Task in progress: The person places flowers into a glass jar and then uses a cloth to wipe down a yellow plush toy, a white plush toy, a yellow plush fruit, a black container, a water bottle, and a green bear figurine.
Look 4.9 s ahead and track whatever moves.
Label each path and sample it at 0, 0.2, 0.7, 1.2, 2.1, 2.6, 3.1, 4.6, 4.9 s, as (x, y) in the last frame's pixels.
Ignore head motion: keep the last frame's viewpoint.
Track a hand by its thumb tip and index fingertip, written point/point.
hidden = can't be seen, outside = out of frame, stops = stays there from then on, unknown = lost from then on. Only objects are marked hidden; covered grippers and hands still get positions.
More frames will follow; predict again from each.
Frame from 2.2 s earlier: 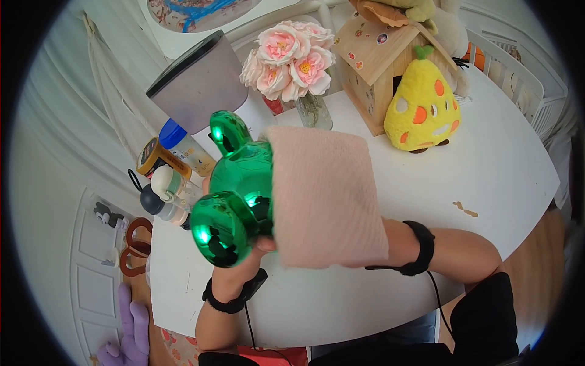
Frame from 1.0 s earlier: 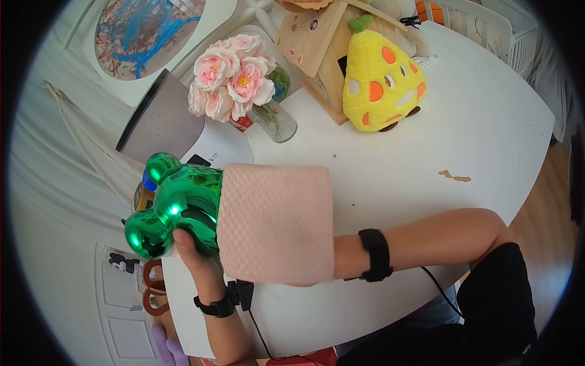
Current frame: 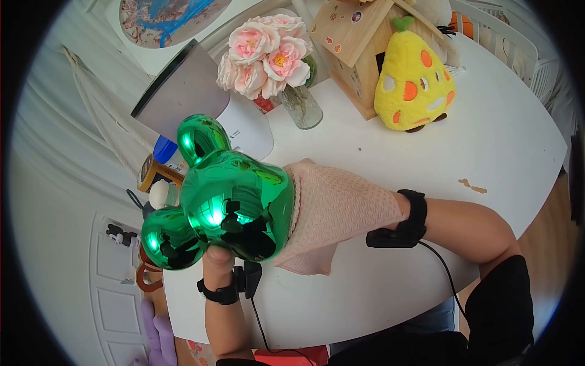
shiny green bear figurine: (239, 203) (235, 192) (231, 174) (229, 179) (176, 218) (180, 219) (185, 189) (182, 206) (166, 184)
pink textured cloth: (334, 209) (331, 210) (310, 207) (324, 239) (302, 228) (301, 242) (308, 226) (328, 216) (311, 183)
left hand: (211, 254)/(220, 195) (221, 232)/(224, 188) (209, 159)/(211, 148) (232, 179)/(218, 153) (92, 217)/(113, 172) (107, 254)/(123, 186) (157, 227)/(164, 168) (99, 233)/(128, 166) (105, 214)/(125, 171)
right hand: (287, 251)/(277, 211) (270, 247)/(269, 209) (273, 216)/(270, 197) (288, 240)/(279, 214) (236, 205)/(241, 209) (248, 265)/(242, 217) (241, 262)/(222, 195) (283, 249)/(256, 200) (273, 219)/(248, 167)

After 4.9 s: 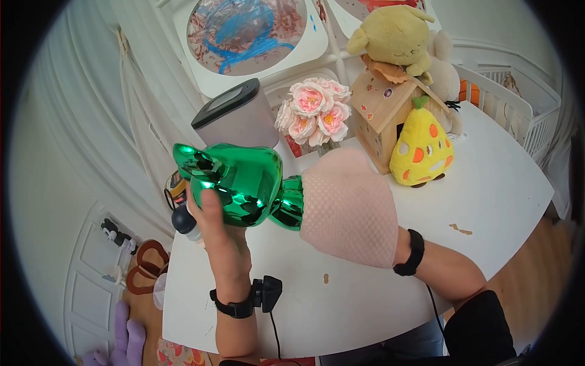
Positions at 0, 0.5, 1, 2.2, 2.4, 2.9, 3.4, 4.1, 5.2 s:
shiny green bear figurine: (251, 188) (258, 207) (285, 226) (231, 210) (237, 212) (232, 223) (224, 213) (221, 225) (237, 207)
pink textured cloth: (349, 209) (349, 244) (381, 245) (352, 236) (358, 240) (353, 227) (363, 232) (360, 229) (373, 228)
left hand: (195, 193)/(205, 168) (205, 246)/(220, 192) (231, 227)/(237, 191) (155, 227)/(178, 184) (160, 234)/(182, 187) (158, 257)/(174, 202) (138, 241)/(152, 195) (155, 291)/(159, 213) (184, 247)/(189, 196)
right hand: (317, 232)/(308, 191) (295, 256)/(288, 207) (313, 289)/(284, 234) (304, 240)/(306, 223) (312, 252)/(307, 225) (321, 222)/(315, 198) (320, 245)/(298, 201) (330, 201)/(320, 210) (342, 270)/(315, 208)

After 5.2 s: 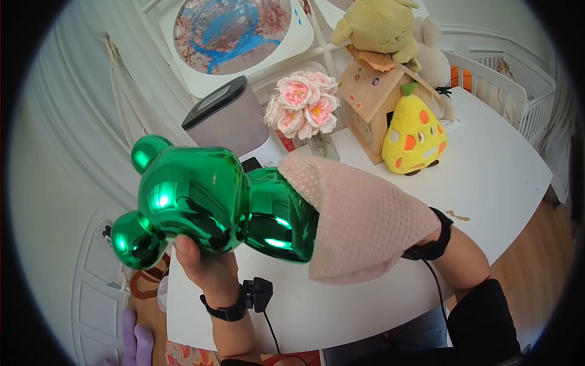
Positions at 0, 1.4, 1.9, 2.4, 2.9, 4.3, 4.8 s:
shiny green bear figurine: (224, 203) (227, 224) (235, 224) (233, 213) (277, 193) (279, 197) (271, 202)
pink textured cloth: (361, 218) (349, 222) (355, 225) (330, 224) (345, 196) (324, 191) (332, 191)
left hand: (174, 244)/(178, 195) (146, 230)/(136, 213) (137, 223)/(163, 170) (184, 259)/(198, 193) (297, 223)/(255, 169) (302, 241)/(277, 175) (298, 248)/(255, 159)
right hand: (331, 261)/(301, 200) (322, 226)/(304, 225) (318, 240)/(305, 232) (285, 281)/(263, 223) (298, 237)/(290, 210) (293, 227)/(285, 203) (296, 212)/(290, 200)

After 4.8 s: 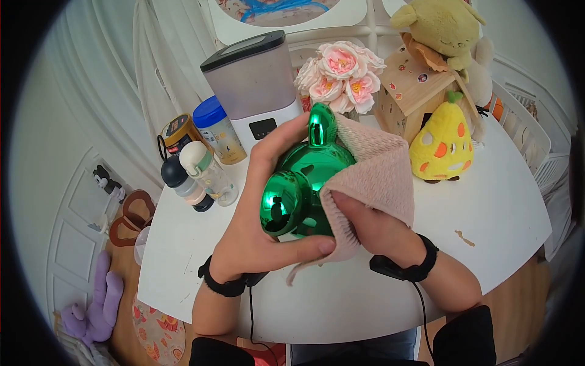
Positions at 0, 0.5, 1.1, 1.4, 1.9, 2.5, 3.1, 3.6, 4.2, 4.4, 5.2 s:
shiny green bear figurine: (309, 178) (280, 175) (317, 178) (330, 194) (267, 180) (273, 166) (278, 172) (295, 169) (311, 174) (311, 171) (295, 191)
pink textured cloth: (373, 181) (336, 215) (365, 198) (384, 183) (339, 198) (327, 207) (352, 214) (354, 215) (369, 195) (366, 199) (368, 189)
left hand: (328, 245)/(298, 118) (257, 186)/(255, 106) (326, 221)/(287, 121) (359, 266)/(306, 146) (279, 175)/(275, 116) (239, 148)/(237, 117) (237, 146)/(236, 118) (309, 181)/(267, 123) (310, 217)/(293, 127) (322, 208)/(266, 108) (317, 230)/(268, 127)
right hand: (326, 196)/(318, 179) (311, 223)/(295, 211) (333, 213)/(320, 181) (352, 214)/(346, 163) (350, 187)/(296, 187) (298, 221)/(298, 188) (322, 240)/(321, 219) (319, 251)/(304, 207) (281, 199)/(276, 125) (305, 220)/(311, 136) (340, 215)/(335, 167)

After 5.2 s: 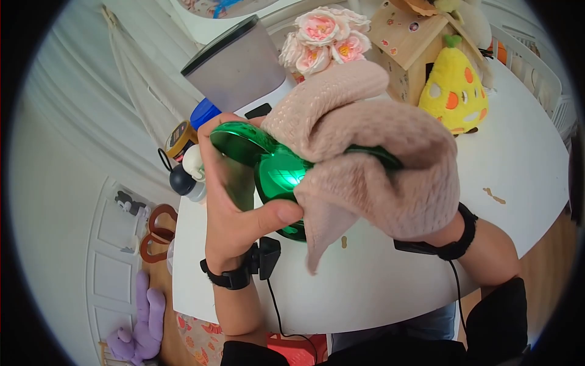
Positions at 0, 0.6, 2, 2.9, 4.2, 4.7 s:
shiny green bear figurine: (279, 174) (311, 173) (224, 173) (292, 155) (244, 140) (294, 163)
pink textured cloth: (366, 156) (413, 121) (347, 198) (370, 161) (328, 195) (364, 183)
left hand: (309, 215)/(241, 111) (353, 187)/(260, 124) (254, 191)/(247, 117) (326, 225)/(269, 119) (248, 154)/(246, 114) (360, 237)/(263, 121)
right hand: (340, 192)/(316, 136) (377, 173)/(366, 126) (270, 228)/(261, 152) (328, 207)/(317, 181) (321, 215)/(286, 196) (341, 216)/(325, 161)

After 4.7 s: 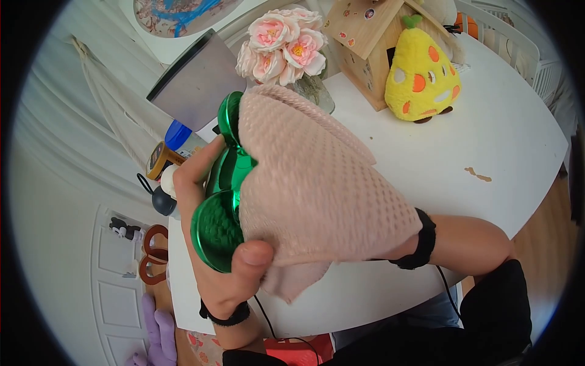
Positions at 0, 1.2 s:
shiny green bear figurine: (227, 183) (243, 202)
pink textured cloth: (315, 188) (323, 174)
left hand: (272, 254)/(208, 142) (285, 271)/(227, 153)
right hand: (295, 223)/(273, 171) (294, 184)/(269, 165)

